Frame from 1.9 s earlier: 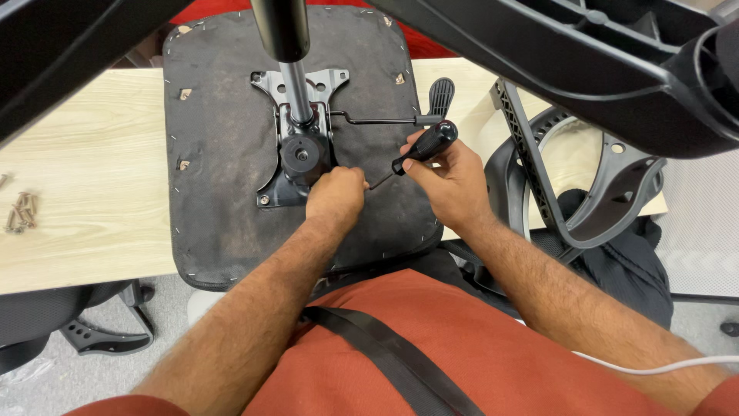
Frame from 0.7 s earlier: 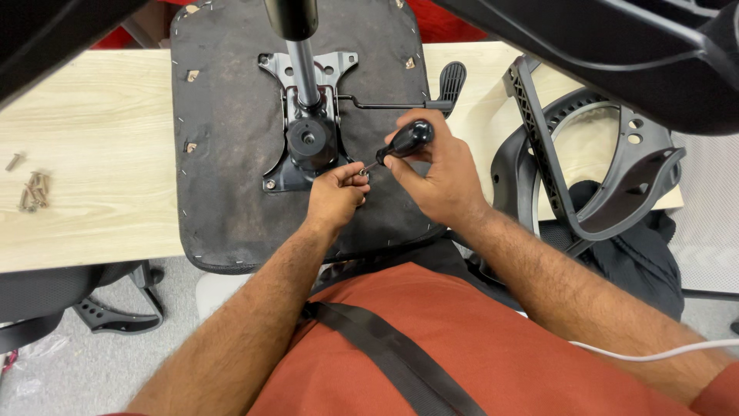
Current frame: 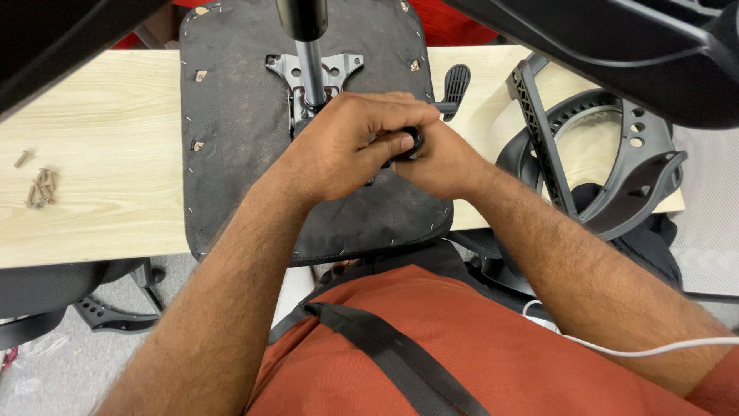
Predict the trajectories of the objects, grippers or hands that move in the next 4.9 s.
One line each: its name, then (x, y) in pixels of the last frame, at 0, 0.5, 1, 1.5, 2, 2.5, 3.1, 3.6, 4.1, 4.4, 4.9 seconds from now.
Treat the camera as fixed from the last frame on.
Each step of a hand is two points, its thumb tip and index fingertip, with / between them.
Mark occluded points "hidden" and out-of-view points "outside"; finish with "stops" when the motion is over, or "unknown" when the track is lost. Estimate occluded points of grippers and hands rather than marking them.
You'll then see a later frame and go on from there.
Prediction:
black-handled screwdriver: (408, 142) (386, 121) (390, 130) (389, 125) (394, 126) (395, 134) (395, 129) (388, 138) (384, 134) (380, 131) (361, 123)
left hand: (415, 139)/(438, 118) (416, 130)/(389, 104) (394, 138)/(407, 109) (416, 139)/(391, 108) (404, 135)/(412, 102) (421, 150)/(396, 121) (397, 145)/(414, 102) (413, 157)/(381, 124) (396, 147)/(398, 112) (409, 154)/(379, 127) (391, 136)/(358, 114)
right hand: (393, 163)/(378, 144) (377, 158)/(381, 120) (380, 162)/(379, 141) (375, 157)/(387, 136) (381, 162)/(385, 138) (380, 165)/(389, 150) (379, 157)/(375, 146) (383, 165)/(384, 149) (374, 182)/(377, 145) (371, 192)/(387, 187) (375, 193)/(381, 175)

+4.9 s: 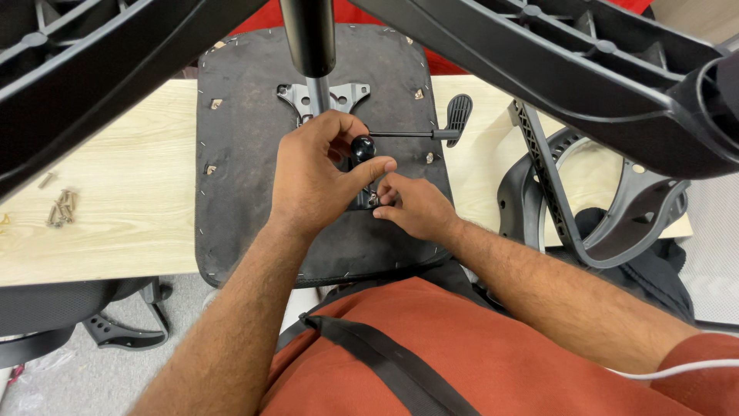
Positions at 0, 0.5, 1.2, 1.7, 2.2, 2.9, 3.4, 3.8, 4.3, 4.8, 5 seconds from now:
black-handled screwdriver: (364, 153) (362, 153) (373, 174) (379, 180) (354, 214) (386, 195) (382, 219) (374, 215) (350, 192) (331, 169) (312, 162)
metal screw: (374, 201) (374, 203) hidden hidden hidden (131, 247) (98, 234) (90, 229) (41, 257) stops
black star-shaped chair base: (308, 21) (308, 21) (308, 21) (308, 21) (308, 21) (308, 21) (308, 21) (308, 21) (308, 21) (156, 139) (109, 141)
left hand: (392, 165)/(361, 144) (392, 165)/(361, 146) (362, 142)/(356, 129) (395, 224)/(396, 202) (360, 246)/(360, 226) (150, 251)/(144, 249) (111, 243)/(100, 246) (107, 238)/(89, 243) (161, 192)/(184, 198) outside/(170, 214) outside/(139, 224)
right hand: (377, 214)/(383, 197) (374, 202)/(375, 195) (395, 186)/(386, 194) (409, 197)/(395, 199) (384, 229)/(365, 224) (398, 215)/(399, 214) (389, 237)/(395, 229) (382, 234)/(384, 222) (353, 211)/(355, 197) (306, 199)/(302, 177) (282, 193)/(290, 177)

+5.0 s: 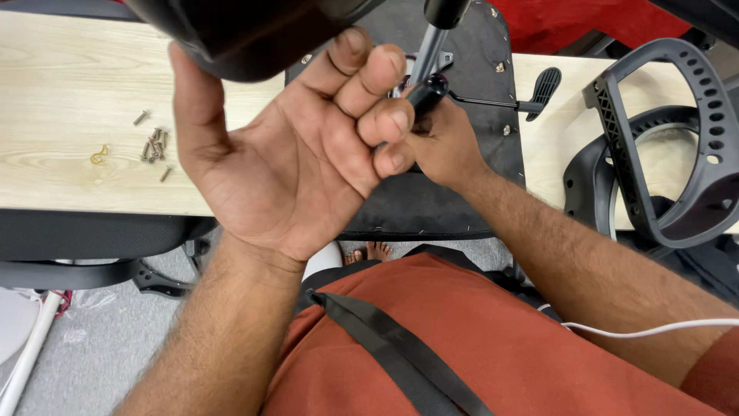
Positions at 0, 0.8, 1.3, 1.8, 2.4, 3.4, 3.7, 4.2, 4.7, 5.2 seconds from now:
black-handled screwdriver: (424, 98) (379, 114) (362, 94) (363, 112) (370, 90) (370, 107) (375, 112) (375, 102) (370, 106) (370, 116)
black star-shaped chair base: (271, 25) outside stops
left hand: (167, 62)/(338, 85) (379, 123)/(398, 82) (392, 106)/(356, 91) (363, 105)/(376, 75) (377, 90)/(373, 57) (374, 103)/(386, 69) (387, 121)/(376, 92) (358, 137)/(360, 90) (372, 137)/(359, 123) (367, 144)/(369, 123)
right hand: (388, 127)/(395, 113) (368, 143)/(379, 123) (354, 145)/(372, 112) (362, 138)/(366, 122) (370, 121)/(369, 106) (365, 139)/(368, 131) (355, 154)/(362, 97) (375, 114)/(367, 68) (357, 125)/(365, 83) (374, 120)/(356, 98)

